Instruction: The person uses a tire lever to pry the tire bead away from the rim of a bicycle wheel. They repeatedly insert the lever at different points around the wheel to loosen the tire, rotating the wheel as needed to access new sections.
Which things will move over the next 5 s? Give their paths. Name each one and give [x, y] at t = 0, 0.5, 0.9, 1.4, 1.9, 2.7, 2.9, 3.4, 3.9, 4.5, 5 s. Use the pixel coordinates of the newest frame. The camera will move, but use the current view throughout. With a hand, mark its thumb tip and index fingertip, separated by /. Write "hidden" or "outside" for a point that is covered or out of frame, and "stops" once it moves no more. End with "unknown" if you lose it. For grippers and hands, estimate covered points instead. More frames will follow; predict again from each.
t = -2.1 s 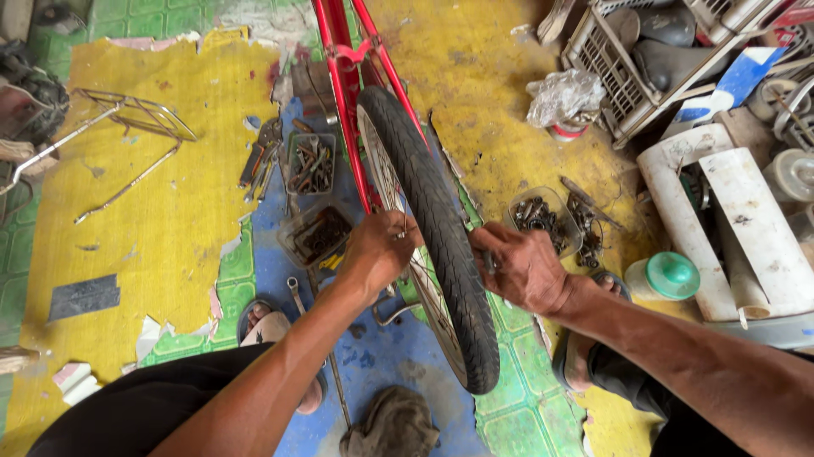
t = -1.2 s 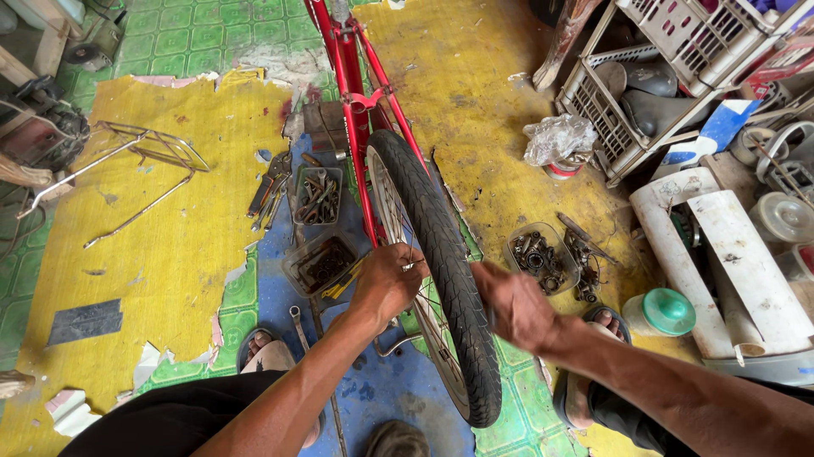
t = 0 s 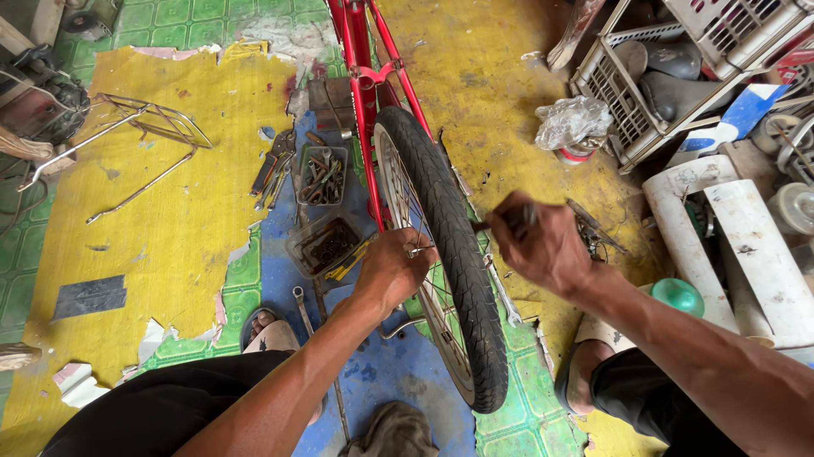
dark metal wrench: [506, 220] [493, 221] [483, 221] [489, 195] [504, 212] [495, 247] [488, 204] [490, 192] [484, 195] [505, 214] [496, 210]
right hand: [495, 214]/[500, 225] [489, 303]/[485, 279] [484, 220]/[480, 232] [476, 205]/[482, 214] [494, 209]/[500, 220] [497, 244]/[494, 253] [477, 210]/[487, 223] [474, 199]/[487, 211] [472, 200]/[485, 215] [498, 205]/[494, 214] [484, 300]/[491, 290]

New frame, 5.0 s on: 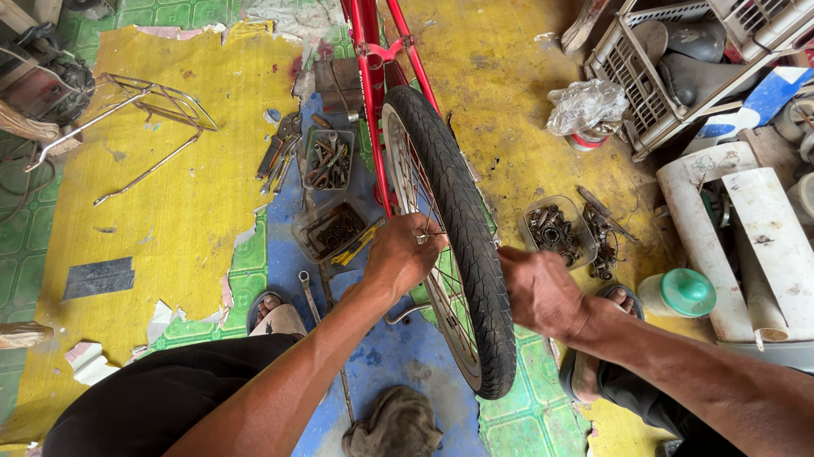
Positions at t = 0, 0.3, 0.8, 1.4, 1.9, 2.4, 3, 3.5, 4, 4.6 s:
dark metal wrench: [508, 194] [503, 192] [495, 188] [511, 258] [510, 280] [500, 234] [488, 176] [523, 242] [512, 285] [483, 178]
right hand: [493, 286]/[500, 276] [501, 280]/[490, 270] [484, 193]/[501, 202] [506, 254]/[503, 247] [512, 273]/[500, 261] [505, 288]/[494, 255] [479, 183]/[486, 184] [503, 235]/[508, 241] [500, 280]/[499, 268] [486, 181]/[491, 195]

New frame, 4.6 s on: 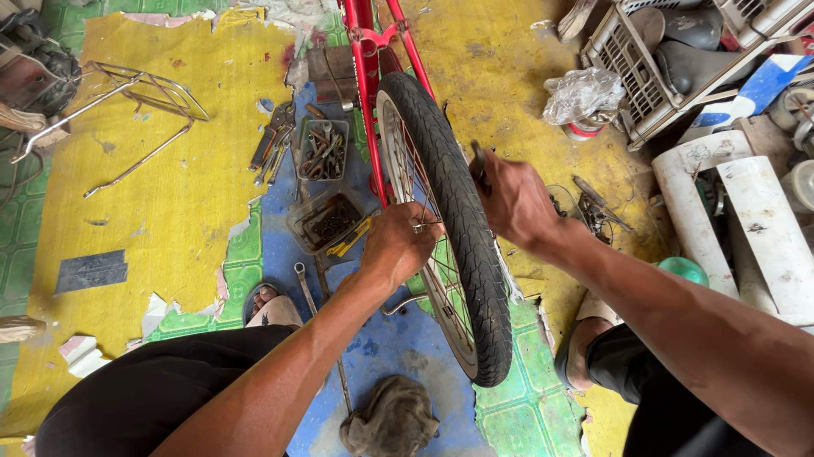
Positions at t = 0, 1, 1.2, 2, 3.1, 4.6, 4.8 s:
dark metal wrench: [478, 166] [508, 254] [511, 287] [492, 203] [515, 227] [504, 201] [497, 184]
right hand: [481, 169]/[487, 183] [499, 249]/[493, 238] [489, 277]/[491, 257] [510, 203]/[489, 202] [499, 220]/[504, 225] [502, 205]/[499, 210] [489, 191]/[497, 196]

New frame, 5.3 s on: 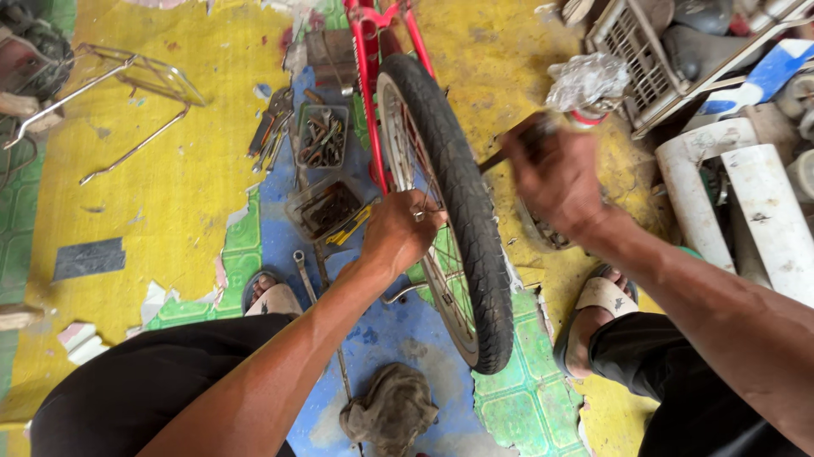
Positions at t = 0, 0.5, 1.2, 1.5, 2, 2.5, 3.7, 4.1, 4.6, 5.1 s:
dark metal wrench: [519, 143] [517, 228] [515, 304] [511, 300] hidden hidden hidden [506, 126] [551, 140] [543, 157]
left hand: [443, 217]/[432, 215] [434, 209]/[421, 194] [429, 144]/[436, 180] [437, 144]/[451, 171] [444, 149]/[448, 178] [445, 152]/[453, 176] [454, 153]/[457, 177] [453, 144]/[458, 167] [413, 137]/[435, 138] [417, 166]/[426, 181]
right hand: [510, 136]/[512, 147] [551, 258]/[540, 254] [516, 286]/[506, 282] [512, 276]/[498, 274] [496, 280]/[485, 275] [511, 271]/[491, 271] [498, 192]/[495, 203] [504, 114]/[499, 136] [551, 115]/[545, 147] [545, 140]/[546, 155]

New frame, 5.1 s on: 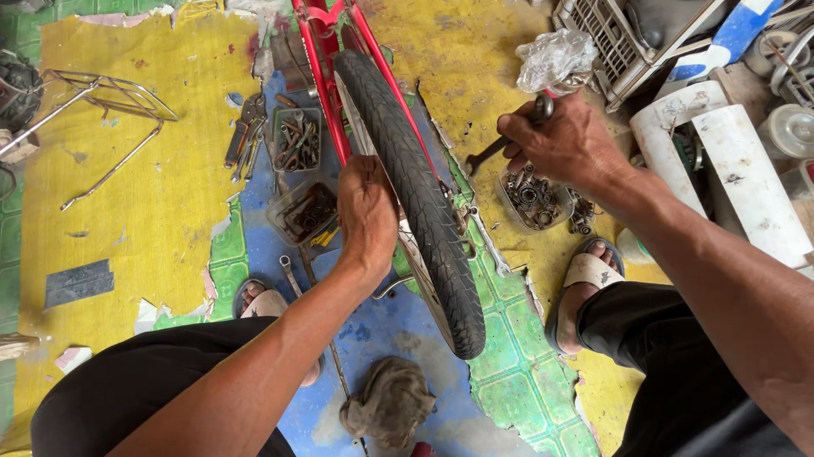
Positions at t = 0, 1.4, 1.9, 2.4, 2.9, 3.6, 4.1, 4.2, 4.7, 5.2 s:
dark metal wrench: [506, 137] [490, 144] [485, 147] [486, 148] [484, 151] [501, 142] [486, 197] [486, 200] hidden hidden
left hand: [380, 158]/[393, 173] [356, 112]/[365, 160] [346, 98]/[362, 141] [332, 94]/[365, 125] [368, 105]/[391, 151] [405, 116]/[406, 158] [438, 124]/[435, 141] [440, 124]/[437, 142] [439, 133]/[444, 145] [438, 133]/[439, 155]
right hand: [505, 120]/[510, 135] [488, 135]/[495, 138] [483, 140]/[488, 140] [484, 139]/[489, 140] [482, 141]/[489, 143] [483, 136]/[482, 161] [480, 174]/[464, 184] [486, 170]/[462, 179] [491, 205]/[480, 208] [473, 206]/[479, 212]

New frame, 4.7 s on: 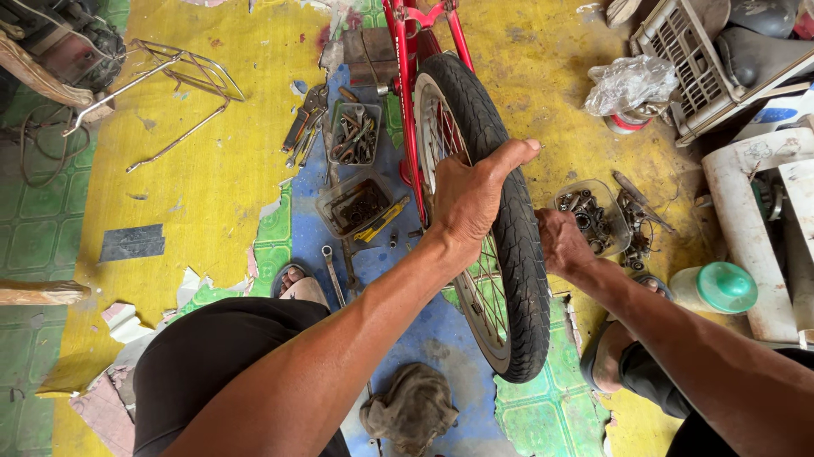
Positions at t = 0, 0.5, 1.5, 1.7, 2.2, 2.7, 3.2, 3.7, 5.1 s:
dark metal wrench: hidden hidden hidden hidden [555, 222] [545, 222] [558, 207] [583, 170] [559, 186]
left hand: [528, 149]/[526, 161] [526, 149]/[520, 171] [531, 154]/[523, 186] [529, 151]/[525, 181] [520, 142]/[519, 162] [506, 134]/[505, 152] [496, 122]/[499, 143] [504, 128]/[508, 144] [533, 140]/[537, 159]
right hand: [542, 226]/[530, 226] [526, 224]/[530, 231] [553, 211]/[553, 231] [546, 209]/[553, 226] [558, 210]/[547, 205] [562, 207]/[540, 207] [545, 218]/[543, 224] [592, 133]/[580, 166] [561, 209]/[547, 202]

